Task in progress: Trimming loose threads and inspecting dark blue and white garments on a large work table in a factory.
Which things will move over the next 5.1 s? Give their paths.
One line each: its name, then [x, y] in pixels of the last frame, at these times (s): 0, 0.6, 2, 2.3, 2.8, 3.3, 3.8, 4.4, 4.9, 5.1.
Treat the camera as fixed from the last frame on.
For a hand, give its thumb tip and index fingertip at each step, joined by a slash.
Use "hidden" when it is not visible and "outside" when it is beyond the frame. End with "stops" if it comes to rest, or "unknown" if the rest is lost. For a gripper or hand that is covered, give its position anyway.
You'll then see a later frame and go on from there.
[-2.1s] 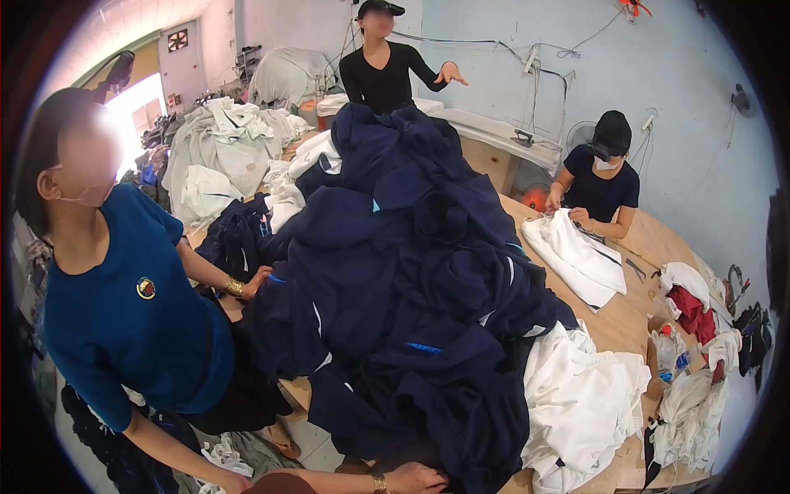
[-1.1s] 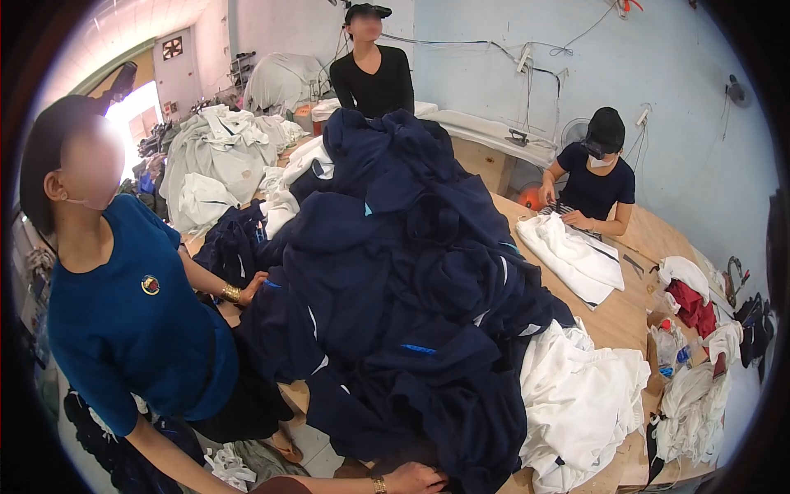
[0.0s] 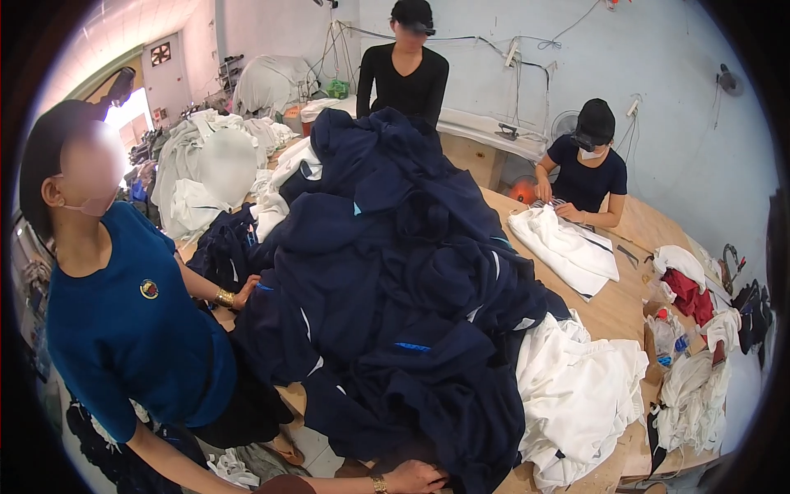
navy blue garment: [434, 398] [434, 400] [428, 394] [464, 401] [459, 400] [428, 407] [432, 401] stops
red thread snips: hidden hidden outside outside [535, 493] outside outside stops
left hand: [445, 483]/[449, 474] [444, 483]/[449, 473] [433, 484]/[434, 474] [436, 472]/[432, 462] [432, 467]/[429, 459] [440, 473]/[437, 466] [448, 479]/[446, 473] [448, 480]/[451, 470] [449, 478]/[445, 473] [449, 478]/[445, 474]

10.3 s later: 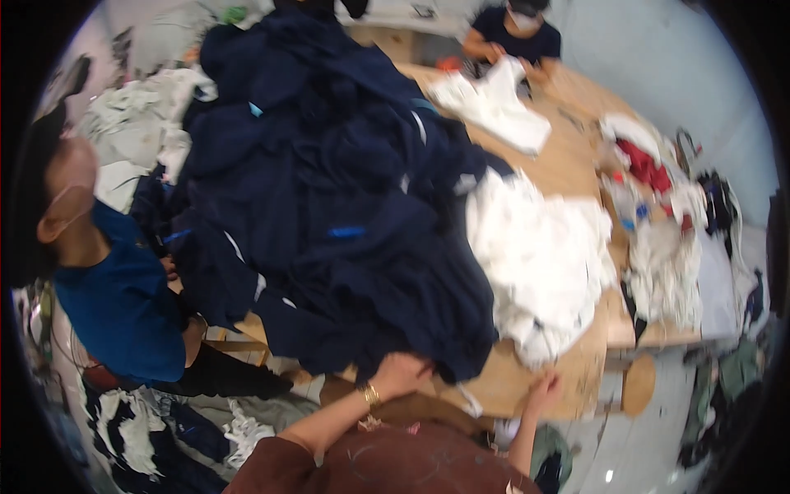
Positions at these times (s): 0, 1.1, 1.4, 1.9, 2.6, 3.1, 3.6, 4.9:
navy blue garment: [395, 296] [394, 299] [395, 298] [401, 300] [411, 302] [401, 297] [408, 298] [392, 302]
red thread snips: [551, 382] [473, 375] [484, 358] [516, 310] [542, 315] [442, 310] [451, 309] hidden
left hand: [430, 371]/[424, 367] [428, 359]/[428, 356] [409, 348]/[411, 341] [401, 311]/[397, 300] [418, 276]/[422, 277] [404, 265]/[418, 275] [416, 310]/[420, 300] [425, 315]/[417, 303]
right hand: [549, 370]/[543, 376] [454, 369]/[467, 356] [468, 349]/[475, 348] [494, 304]/[490, 314] [518, 309]/[514, 319] [434, 301]/[438, 284] [443, 298]/[441, 302] [442, 291]/[449, 294]

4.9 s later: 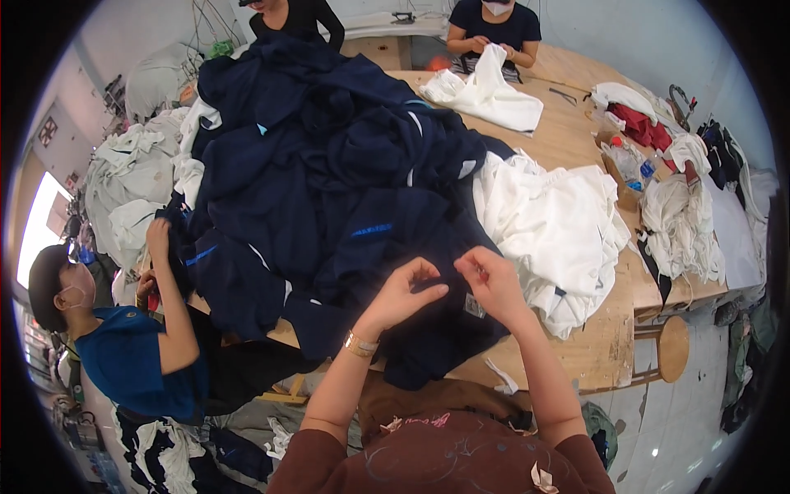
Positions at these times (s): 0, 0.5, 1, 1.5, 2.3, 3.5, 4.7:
red thread snips: hidden [469, 272] [463, 250] [473, 255] [475, 279] [464, 279] [485, 252]
left hand: [447, 290]/[439, 280] [442, 288]/[435, 269] [448, 284]/[446, 267] [455, 283]/[452, 279] [448, 268]/[443, 273] [447, 266]/[442, 273] [374, 235]/[385, 244]
right hand: [460, 263]/[467, 266] [450, 272]/[453, 264] [455, 252]/[465, 260] [461, 263]/[470, 268] [477, 284]/[496, 290] [462, 287]/[492, 283] [487, 262]/[501, 267]

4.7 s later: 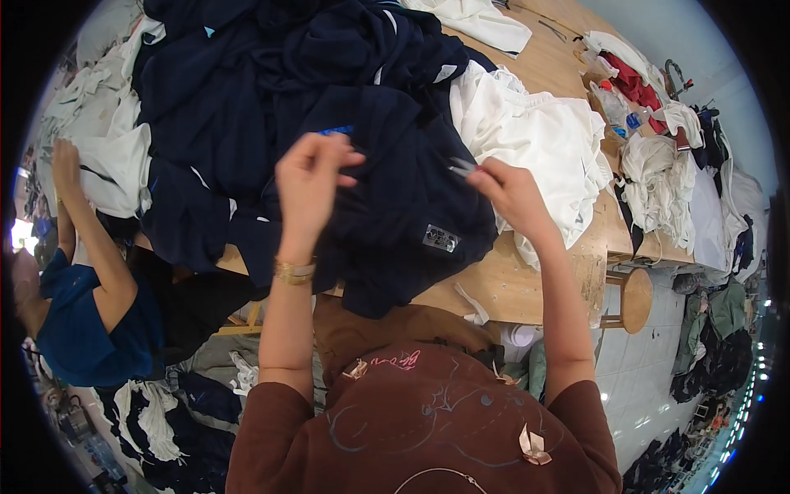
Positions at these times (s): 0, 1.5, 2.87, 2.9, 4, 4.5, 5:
red thread snips: [464, 169] [439, 194] [452, 267] [455, 261] [439, 226] [431, 225] [474, 214]
left hand: [335, 140]/[346, 152] [359, 177]/[362, 186] [372, 211]/[385, 226] [371, 212]/[385, 227] [391, 203]/[409, 207] [393, 208]/[407, 207] [368, 201]/[382, 206]
right hand: [466, 179]/[480, 187] [442, 196]/[437, 180] [428, 262]/[432, 256] [429, 254]/[435, 249] [430, 237]/[450, 236] [424, 235]/[446, 234] [450, 212]/[476, 223]

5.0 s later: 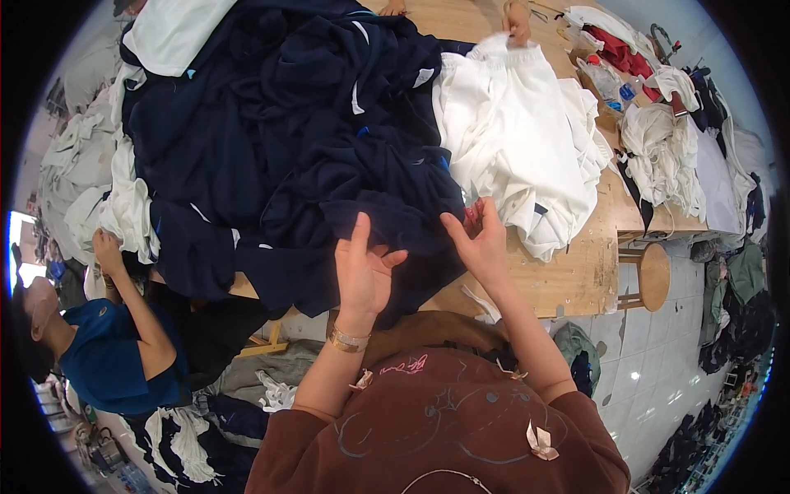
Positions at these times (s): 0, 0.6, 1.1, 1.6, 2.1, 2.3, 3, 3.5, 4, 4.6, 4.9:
navy blue garment: [383, 212] [390, 221] [390, 219] [413, 209] [389, 229] [384, 219] [378, 196] [403, 213] [386, 212] [376, 208] [360, 211]
red thread snips: [470, 214] [485, 217] [501, 198] [532, 181] [569, 201] [620, 198] [623, 167] [543, 182] [468, 175] [420, 177] [412, 201]
left hand: [359, 216]/[374, 220] [344, 238]/[367, 232] [347, 242]/[360, 244] [326, 239]/[346, 240] [351, 233]/[346, 224] [288, 220]/[286, 199] [322, 199]/[265, 142] [366, 205]/[329, 153] [372, 216]/[350, 178] [401, 235]/[390, 227] [406, 242]/[394, 214]
right hand: [445, 216]/[474, 222] [467, 219]/[478, 215] [476, 208]/[480, 195] [525, 195]/[516, 173] [550, 214]/[572, 185] [601, 198]/[627, 185] [591, 164]/[604, 161] [525, 188]/[537, 193] [444, 187]/[446, 174] [395, 181]/[416, 196] [384, 203]/[399, 207]

